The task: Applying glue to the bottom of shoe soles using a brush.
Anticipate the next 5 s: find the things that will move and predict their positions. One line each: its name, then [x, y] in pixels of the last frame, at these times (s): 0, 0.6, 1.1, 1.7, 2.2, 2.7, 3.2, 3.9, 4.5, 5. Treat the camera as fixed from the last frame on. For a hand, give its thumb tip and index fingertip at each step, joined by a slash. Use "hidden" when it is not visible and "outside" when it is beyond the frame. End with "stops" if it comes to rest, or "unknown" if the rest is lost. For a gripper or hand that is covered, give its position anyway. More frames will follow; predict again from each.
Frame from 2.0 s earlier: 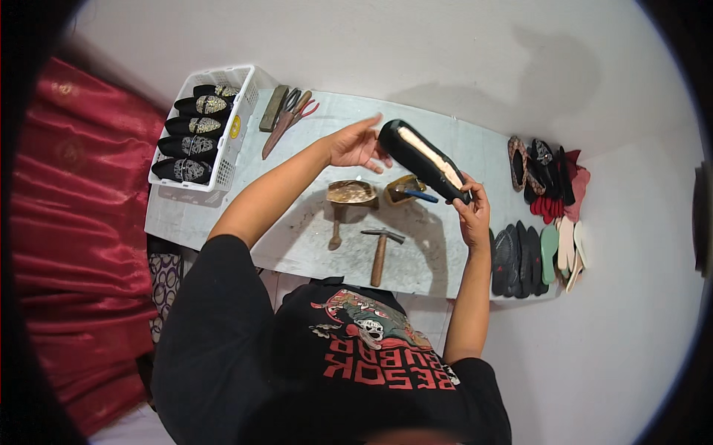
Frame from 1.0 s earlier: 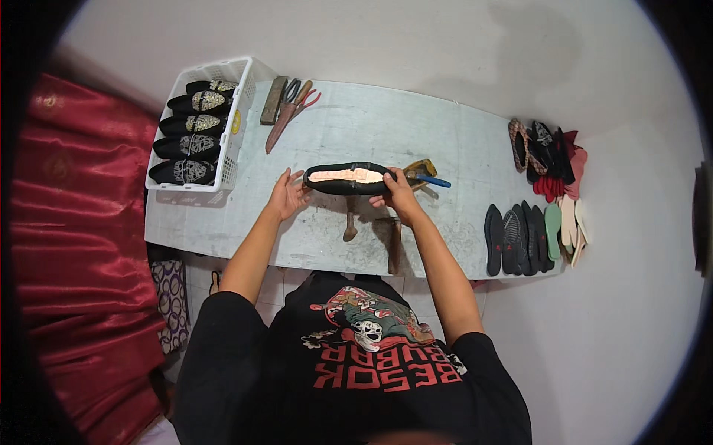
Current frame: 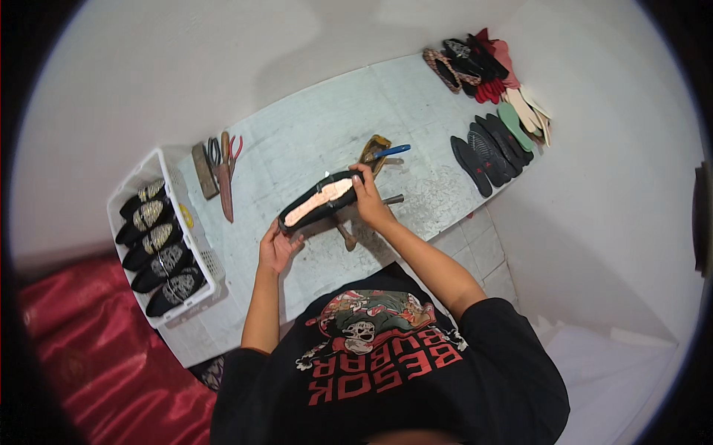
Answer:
black pointed rubber sole: [470, 166] [470, 166] [470, 166] [464, 161] [455, 175] [407, 210] [380, 218] [383, 218] [410, 187] [411, 180]
blue-handled glue brush: [390, 151] [390, 151] [390, 151] [390, 151] [390, 151] [390, 151] [382, 147] [399, 140] [446, 133] [441, 131]
left hand: [277, 224]/[287, 214] [310, 248]/[321, 253] [448, 177]/[452, 177] [470, 172]/[457, 170] [442, 157]/[458, 165] [399, 185]/[421, 199] [367, 203]/[390, 210] [372, 201]/[394, 205] [393, 171]/[419, 171] [394, 164]/[420, 163]
right hand: [354, 176]/[351, 168] [373, 208]/[372, 198] [463, 191]/[467, 182] [473, 189]/[477, 171] [468, 189]/[455, 185] [423, 185]/[420, 185] [379, 143]/[392, 144] [404, 129]/[401, 139] [445, 124]/[445, 123] [433, 133]/[435, 123]

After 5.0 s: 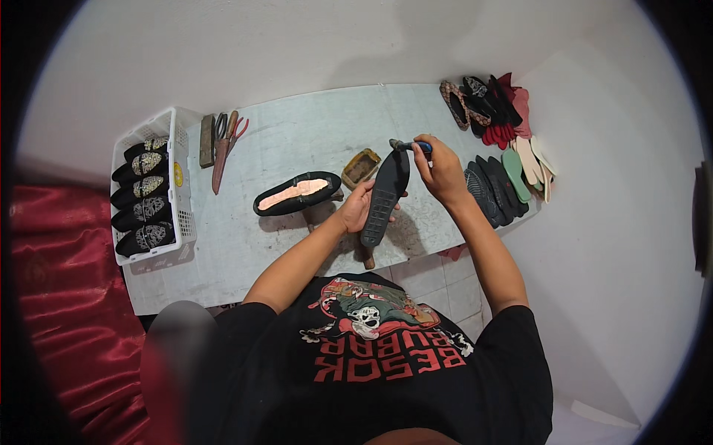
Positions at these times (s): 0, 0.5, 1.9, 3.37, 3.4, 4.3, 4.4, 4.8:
blue-handled glue brush: [410, 146] [397, 167] [396, 169] [416, 192] [417, 193] [419, 182] [407, 182] [404, 178]
left hand: [375, 179]/[400, 184] [369, 176]/[396, 180] [363, 165]/[395, 165] [373, 171]/[405, 175] [373, 170]/[405, 174] stops
right hand: [413, 153]/[417, 144] [400, 169]/[404, 162] [403, 168]/[410, 161] [421, 181]/[428, 176] [418, 187]/[426, 183] [424, 172]/[431, 171] [414, 176]/[420, 174] [409, 172]/[415, 170]

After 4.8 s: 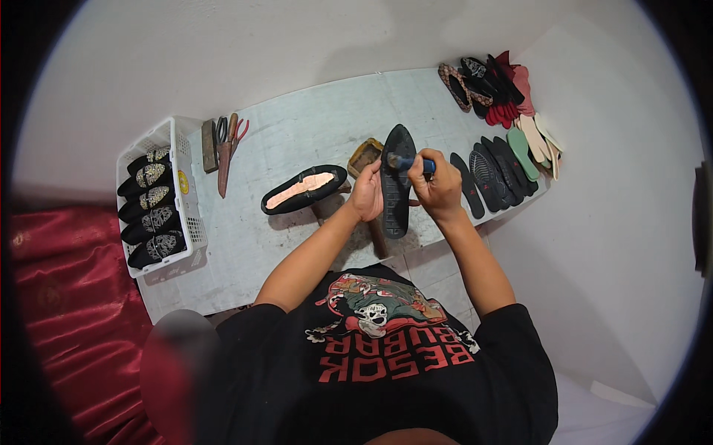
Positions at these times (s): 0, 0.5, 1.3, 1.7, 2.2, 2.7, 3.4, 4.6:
black pointed rubber sole: [397, 181] [390, 178] [390, 176] [395, 178] [390, 174] [387, 173] [390, 165] [384, 189]
blue-handled glue brush: [409, 164] [421, 154] [432, 138] [426, 129] [429, 142] [421, 175] [400, 165] [452, 158]
left hand: [379, 159]/[406, 156] [370, 153]/[403, 157] [370, 148]/[404, 151] [376, 149]/[410, 153] [369, 150]/[405, 152] [365, 143]/[402, 145] [368, 135]/[403, 137] [370, 171]/[394, 177]
right hand: [414, 158]/[420, 155] [430, 147]/[436, 146] [439, 133]/[444, 132] [430, 124]/[437, 122] [430, 137]/[438, 135] [423, 174]/[430, 168] [403, 160]/[411, 156] [480, 157]/[471, 159]

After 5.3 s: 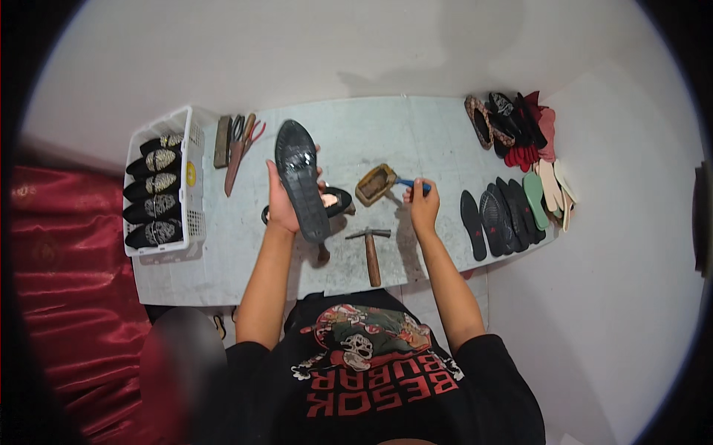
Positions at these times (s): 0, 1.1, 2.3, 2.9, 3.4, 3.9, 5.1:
black pointed rubber sole: [301, 180] [338, 152] [349, 166] [351, 156] [350, 153] [357, 162] [373, 150]
blue-handled glue brush: [408, 182] [422, 154] [353, 157] [355, 150] [399, 165] [388, 174] [403, 188]
left hand: [265, 160]/[314, 148] [312, 129]/[352, 126] [330, 138]/[362, 144] [330, 126]/[362, 132] [323, 128]/[362, 124] [333, 134]/[374, 147] [341, 122]/[390, 126]
right hand: [417, 179]/[415, 182] [440, 156]/[439, 155] [358, 153]/[365, 148] [364, 146]/[369, 142] [410, 161]/[416, 158] [390, 170]/[398, 164] [404, 191]/[413, 185]

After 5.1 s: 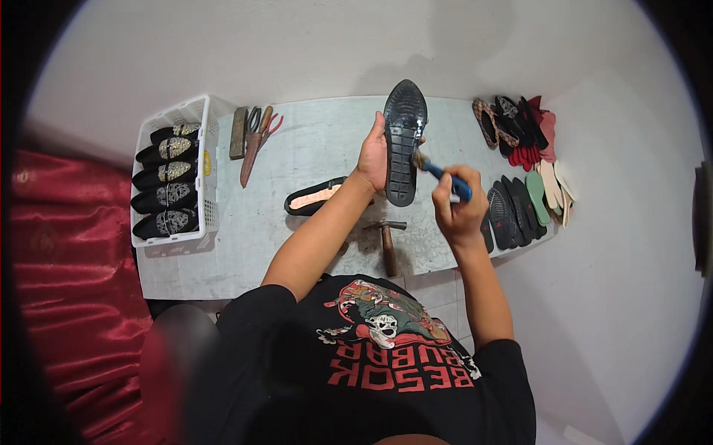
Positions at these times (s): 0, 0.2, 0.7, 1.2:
blue-handled glue brush: [440, 175] [439, 186] [429, 190] [422, 188]
left hand: [373, 114]/[419, 121] [373, 112]/[416, 113] [371, 106]/[415, 112] [366, 108]/[409, 107]
right hand: [440, 177]/[449, 172] [438, 187]/[447, 182] [431, 189]/[440, 186] [428, 182]/[436, 178]

